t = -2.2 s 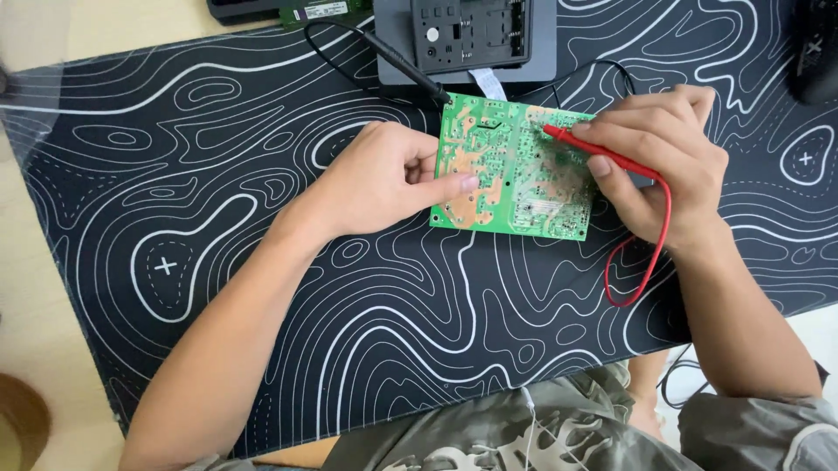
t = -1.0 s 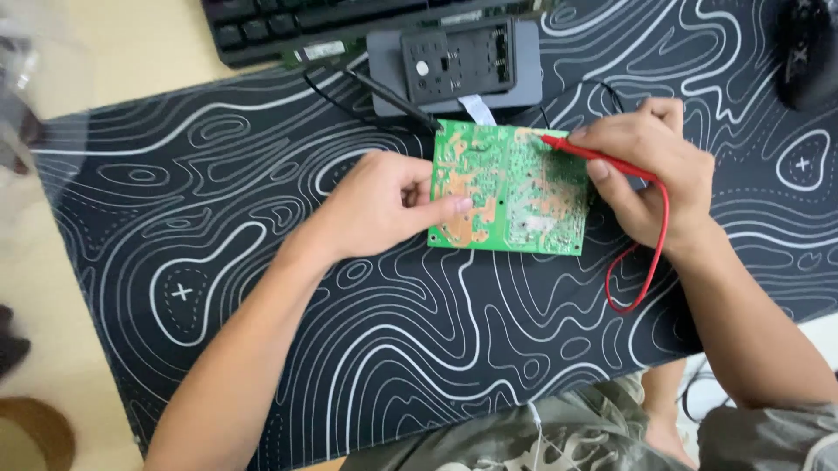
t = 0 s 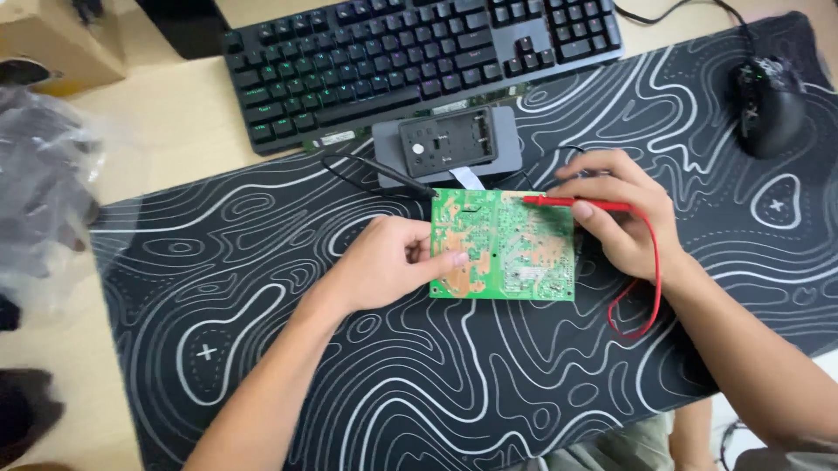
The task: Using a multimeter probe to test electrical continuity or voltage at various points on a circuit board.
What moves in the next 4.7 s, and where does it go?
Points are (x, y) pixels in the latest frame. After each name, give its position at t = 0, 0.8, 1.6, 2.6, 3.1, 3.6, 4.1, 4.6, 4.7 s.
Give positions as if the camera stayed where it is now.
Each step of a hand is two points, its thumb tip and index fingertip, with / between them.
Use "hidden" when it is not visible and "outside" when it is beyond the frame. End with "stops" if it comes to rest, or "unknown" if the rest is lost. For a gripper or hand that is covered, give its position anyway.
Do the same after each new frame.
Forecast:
red multimeter probe: (576, 203) (592, 199) (614, 212) (614, 246) (578, 231) (569, 246) (548, 226) (557, 227) (554, 232)
right hand: (574, 200)/(553, 192) (600, 187)/(575, 194) (609, 192)/(592, 215) (607, 225)/(622, 250) (574, 224)/(565, 228) (512, 230)/(547, 241) (523, 222)/(562, 241) (514, 221)/(519, 218) (512, 226)/(517, 227)

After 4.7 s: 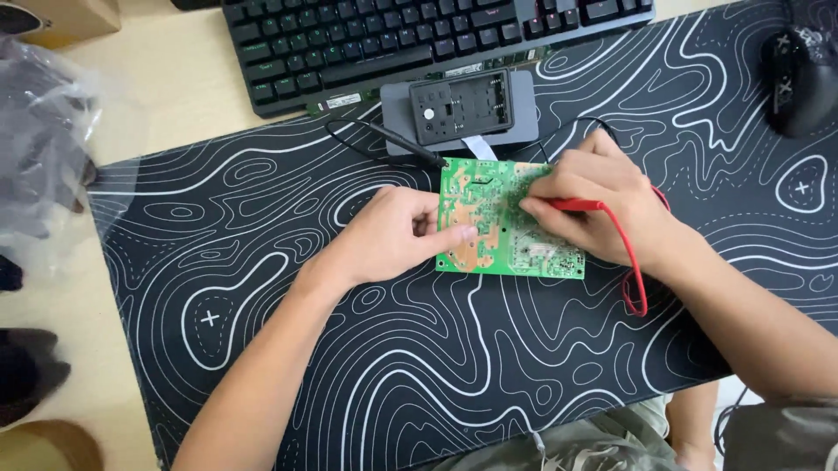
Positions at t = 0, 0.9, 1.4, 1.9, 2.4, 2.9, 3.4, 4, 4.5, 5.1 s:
red multimeter probe: (570, 204) (561, 194) (577, 173) (585, 204) (580, 202) (578, 210) (583, 203) (581, 209) (597, 192) (636, 159)
right hand: (525, 198)/(530, 199) (517, 206)/(546, 207) (526, 195)/(542, 191) (538, 209)/(543, 202) (560, 216)/(551, 203) (561, 216)/(548, 210) (566, 210)/(556, 202) (590, 212)/(554, 209) (601, 182)/(569, 193) (647, 132)/(610, 172)

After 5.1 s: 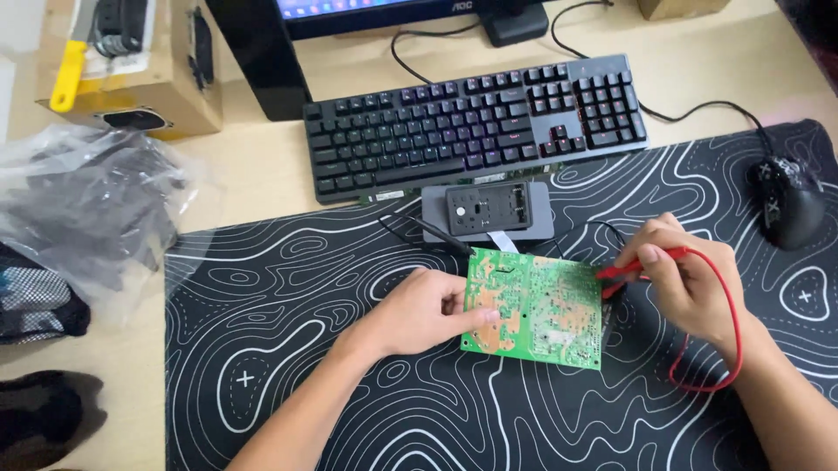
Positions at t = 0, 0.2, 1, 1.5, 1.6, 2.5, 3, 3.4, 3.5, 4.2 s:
red multimeter probe: (639, 262) (637, 261) (623, 272) (606, 280) (605, 281) (579, 295) (579, 297) (581, 302) (573, 308) (547, 324)
left hand: (497, 316)/(443, 318) (497, 317)/(443, 319) (499, 316)/(442, 319) (498, 316)/(443, 320) (498, 316)/(443, 320) (498, 316)/(443, 319) (498, 317)/(444, 319) (498, 317)/(443, 319) (498, 316)/(443, 318) (539, 330)/(529, 321)
right hand: (646, 240)/(617, 270) (644, 243)/(615, 268) (629, 257)/(598, 274) (609, 270)/(583, 281) (607, 273)/(582, 281) (583, 297)/(555, 287) (586, 300)/(554, 288) (586, 304)/(558, 295) (580, 312)/(551, 301) (575, 335)/(554, 303)

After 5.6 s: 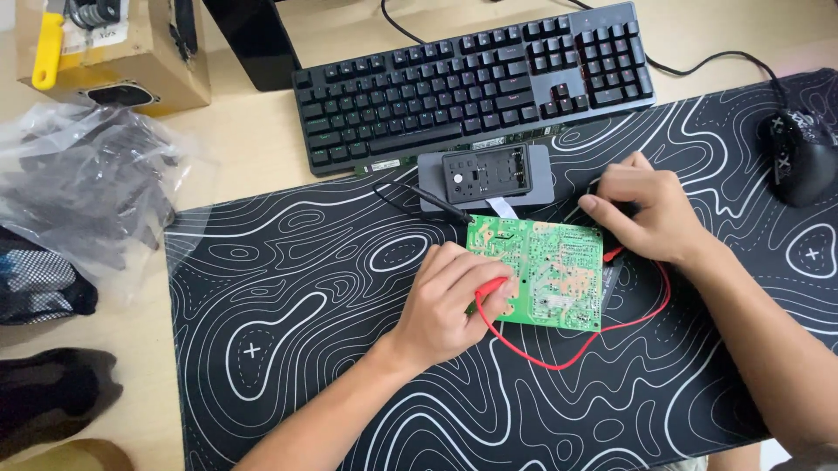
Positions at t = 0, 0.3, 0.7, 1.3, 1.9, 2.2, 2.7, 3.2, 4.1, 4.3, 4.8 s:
red multimeter probe: (491, 287) (492, 286) (496, 288) (490, 285) (493, 286) (492, 290) (502, 305) (475, 284) (498, 302) (485, 290) (497, 296)
left hand: (511, 285)/(508, 279) (510, 285)/(508, 281) (514, 285)/(511, 279) (511, 287)/(502, 290) (510, 285)/(507, 280) (510, 288)/(509, 278) (523, 298)/(518, 290) (496, 274)/(494, 274) (523, 298)/(514, 287) (507, 280)/(504, 274) (512, 287)/(508, 284)

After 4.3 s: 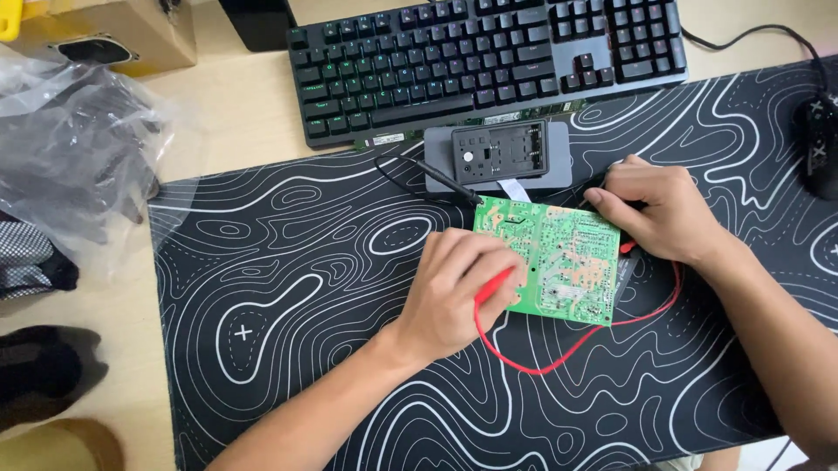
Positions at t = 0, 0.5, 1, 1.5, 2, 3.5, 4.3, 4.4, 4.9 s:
red multimeter probe: (495, 283) (507, 289) (504, 289) (496, 309) (494, 303) (485, 290) (488, 297) stops
left hand: (519, 272)/(515, 266) (524, 280)/(520, 276) (527, 281)/(524, 265) (534, 288)/(535, 279) (528, 283)/(530, 280) (521, 272)/(518, 269) (521, 270)/(516, 266) (524, 275)/(519, 267) (531, 288)/(516, 275)

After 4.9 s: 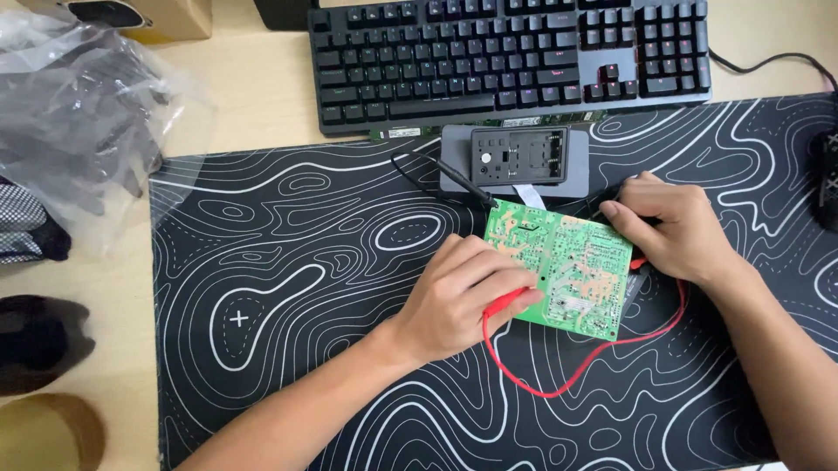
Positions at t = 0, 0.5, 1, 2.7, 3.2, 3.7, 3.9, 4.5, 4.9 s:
red multimeter probe: (505, 300) (495, 286) (499, 298) (505, 299) (498, 299) (515, 301) (522, 298) (560, 285) (627, 249)
left hand: (544, 297)/(530, 283) (531, 274)/(523, 266) (532, 282)/(530, 273) (537, 288)/(535, 276) (535, 290)/(531, 277) (535, 291)/(518, 276) (537, 295)/(525, 276) (547, 302)/(524, 269) (484, 230)/(461, 261)
right hand: (607, 206)/(643, 236) (608, 205)/(647, 233) (607, 205)/(647, 233) (756, 211)/(767, 193) unknown

